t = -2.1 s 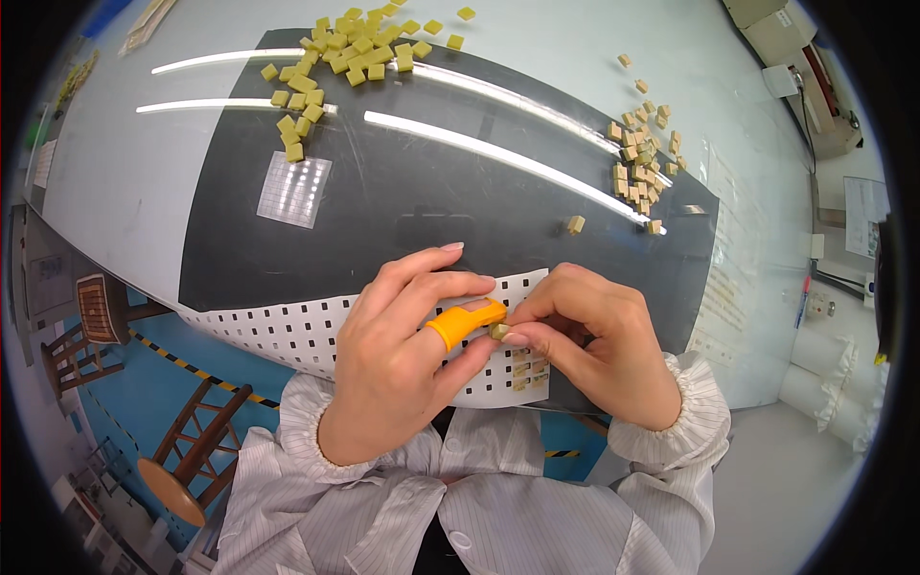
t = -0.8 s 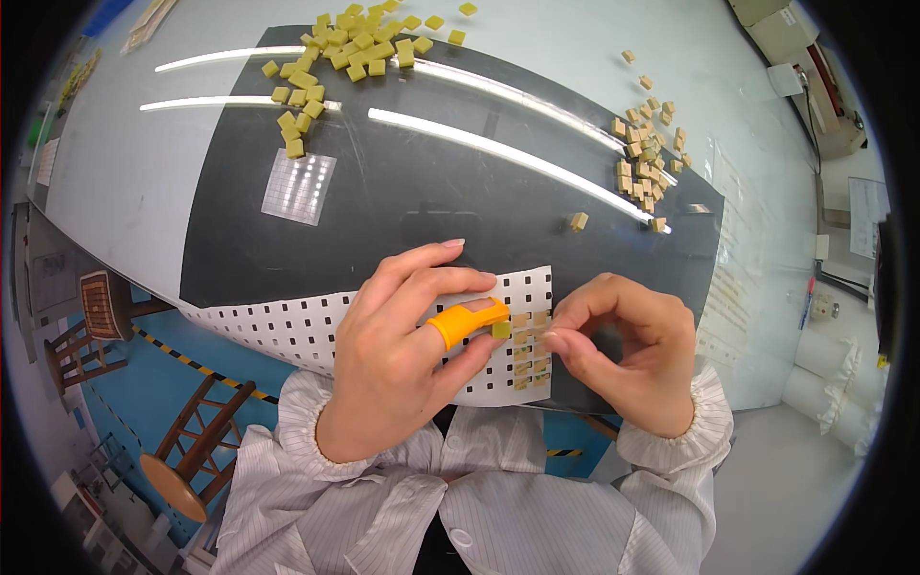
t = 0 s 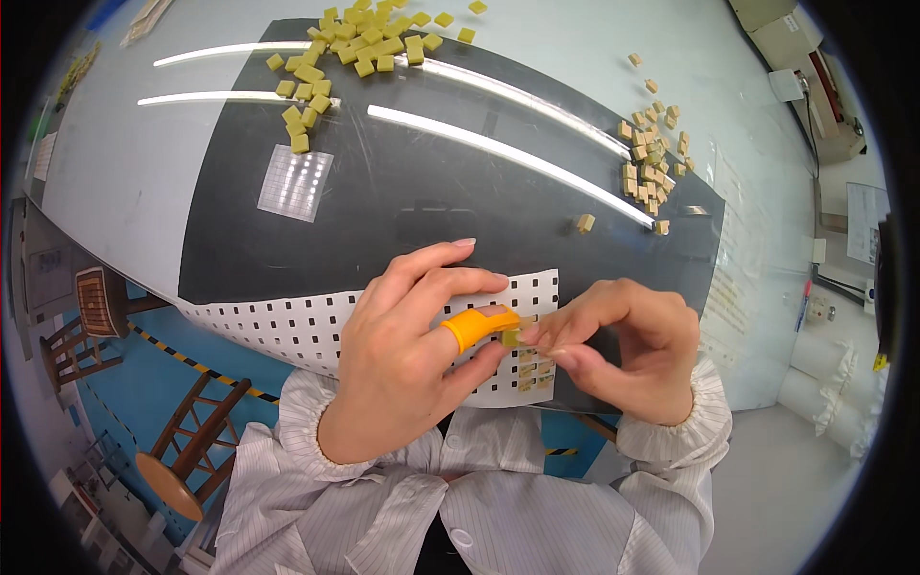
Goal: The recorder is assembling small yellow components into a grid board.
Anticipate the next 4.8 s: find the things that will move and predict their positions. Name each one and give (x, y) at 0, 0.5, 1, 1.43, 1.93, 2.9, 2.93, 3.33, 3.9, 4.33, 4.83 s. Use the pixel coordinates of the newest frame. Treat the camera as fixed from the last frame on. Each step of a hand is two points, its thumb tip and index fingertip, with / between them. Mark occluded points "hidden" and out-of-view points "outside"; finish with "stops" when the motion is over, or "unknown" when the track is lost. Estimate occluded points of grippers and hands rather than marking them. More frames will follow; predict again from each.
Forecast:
small yellow block: (510, 338) (509, 335) (509, 345) (509, 348) (509, 349) (510, 340) (511, 340) (574, 292) (593, 214) hidden hidden
left hand: (488, 345)/(494, 317) (488, 347)/(497, 318) (481, 355)/(503, 326) (493, 355)/(500, 331) (492, 356)/(498, 332) (484, 356)/(501, 324) (484, 356)/(501, 324) (483, 350)/(494, 320) (499, 349)/(503, 324) (507, 345)/(505, 318) (517, 348)/(513, 308)
right hand: (547, 350)/(561, 337) (527, 391)/(540, 381) (530, 341)/(541, 349) unknown

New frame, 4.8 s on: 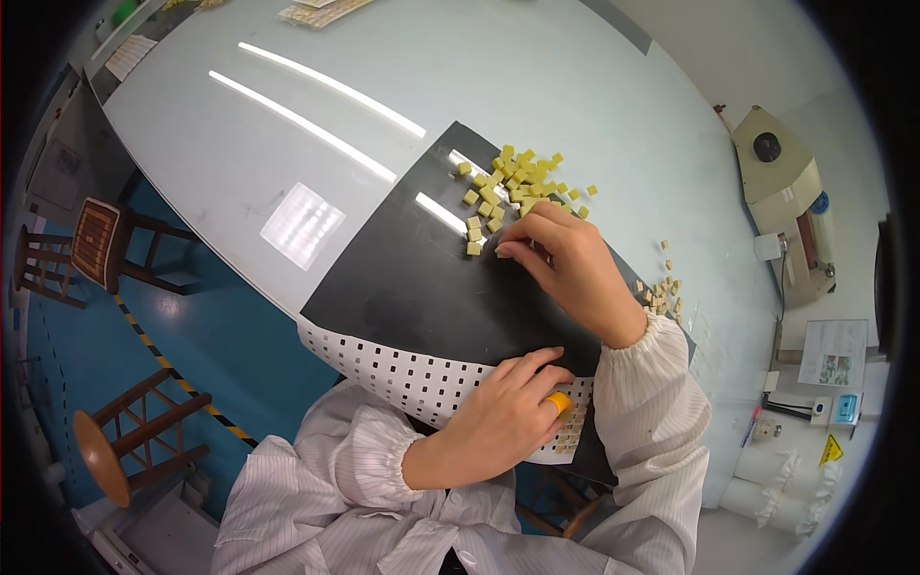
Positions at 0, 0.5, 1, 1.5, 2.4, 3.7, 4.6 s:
stack of small yellow blocks: hidden hidden (496, 234) (497, 237) (482, 225) (590, 404) (557, 413)
left hand: (553, 424)/(559, 397) (555, 421)/(552, 402) (557, 422)/(567, 391) (556, 421)/(566, 390) (558, 421)/(567, 389) (546, 421)/(558, 391) (535, 430)/(557, 383)
right hand: (507, 252)/(510, 242) (511, 234)/(519, 221) (497, 241)/(509, 227) (496, 249)/(504, 231) (492, 231)/(493, 217) (586, 415)/(594, 398) (554, 426)/(563, 407)

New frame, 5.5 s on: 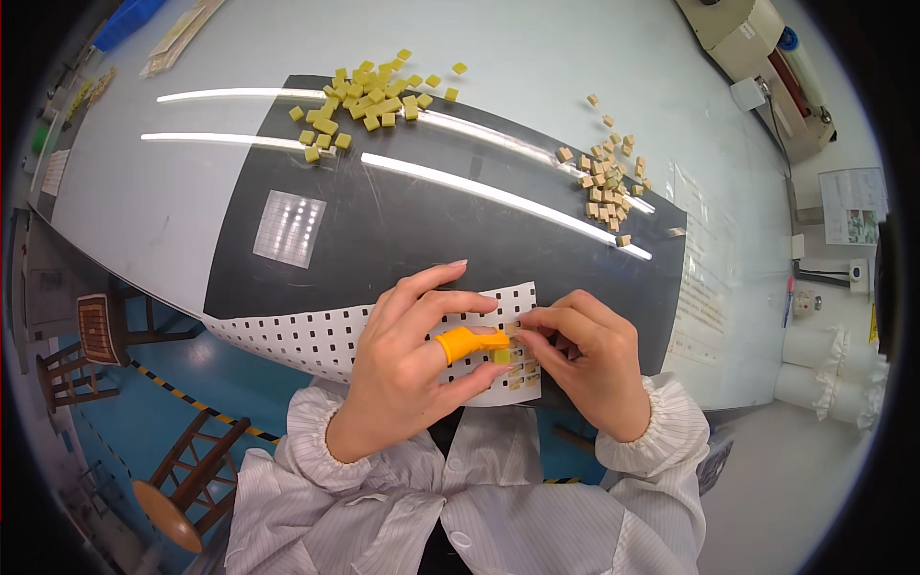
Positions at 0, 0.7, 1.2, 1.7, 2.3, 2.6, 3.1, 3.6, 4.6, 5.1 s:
right hand: (525, 337)/(526, 322) (536, 328)/(545, 325) (514, 356)/(520, 359) (514, 357)/(519, 360) (504, 359)/(524, 344) (507, 371)/(516, 352) (509, 356)/(526, 348) (537, 334)/(546, 321) (519, 349)/(521, 361) (516, 353)/(521, 359)

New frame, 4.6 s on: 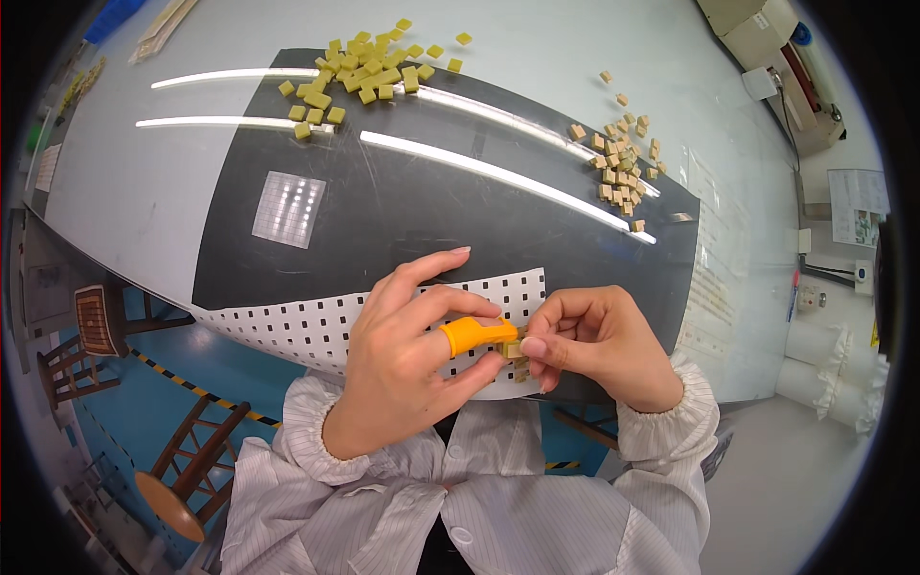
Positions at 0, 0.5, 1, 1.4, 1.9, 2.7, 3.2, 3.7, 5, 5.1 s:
small yellow block: hidden hidden hidden hidden (609, 248) (624, 222) stops
right hand: (526, 341)/(528, 352) (522, 345)/(527, 350) (522, 342)/(527, 349) (514, 347)/(533, 344) (581, 284)/(595, 266) (532, 339)/(543, 332) (517, 342)/(528, 351) (516, 341)/(525, 348) (512, 352)/(528, 346) (509, 350)/(527, 345)

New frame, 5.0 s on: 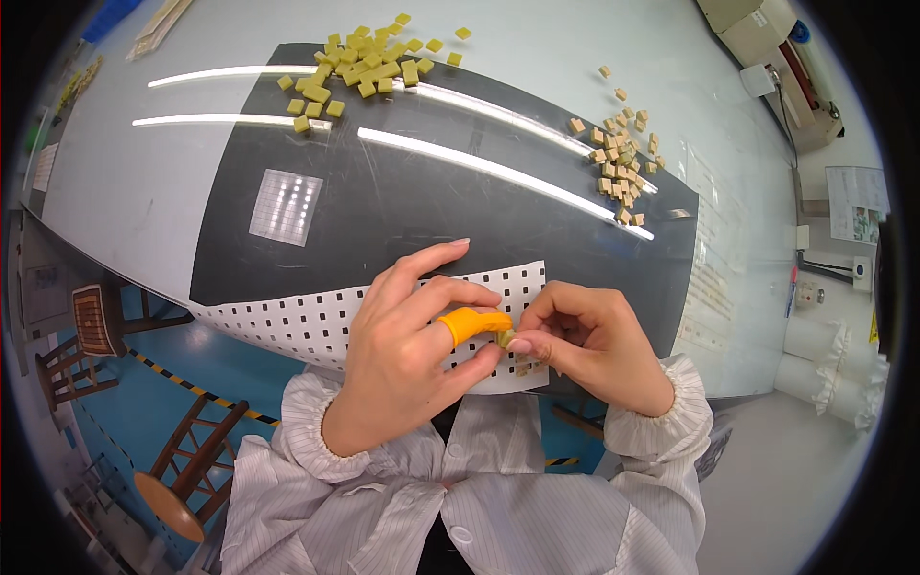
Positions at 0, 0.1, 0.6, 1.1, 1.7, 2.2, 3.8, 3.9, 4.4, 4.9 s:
right hand: (513, 346)/(528, 340) (510, 344)/(527, 338) (531, 349)/(537, 337) (535, 351)/(548, 343) (522, 338)/(526, 342) (520, 336)/(524, 341) (532, 342)/(540, 342) (521, 335)/(525, 344) (517, 338)/(522, 343) (513, 335)/(522, 344)

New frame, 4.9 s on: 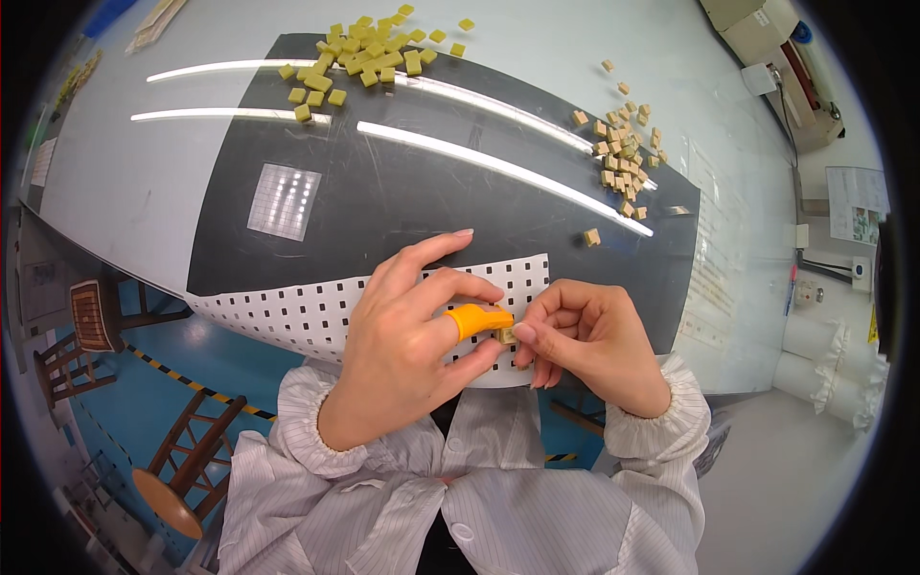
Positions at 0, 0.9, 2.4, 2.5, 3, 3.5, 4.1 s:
right hand: (516, 327)/(524, 337) (520, 343)/(524, 327) (536, 379)/(550, 370) (541, 349)/(549, 350) (518, 333)/(527, 340) stops

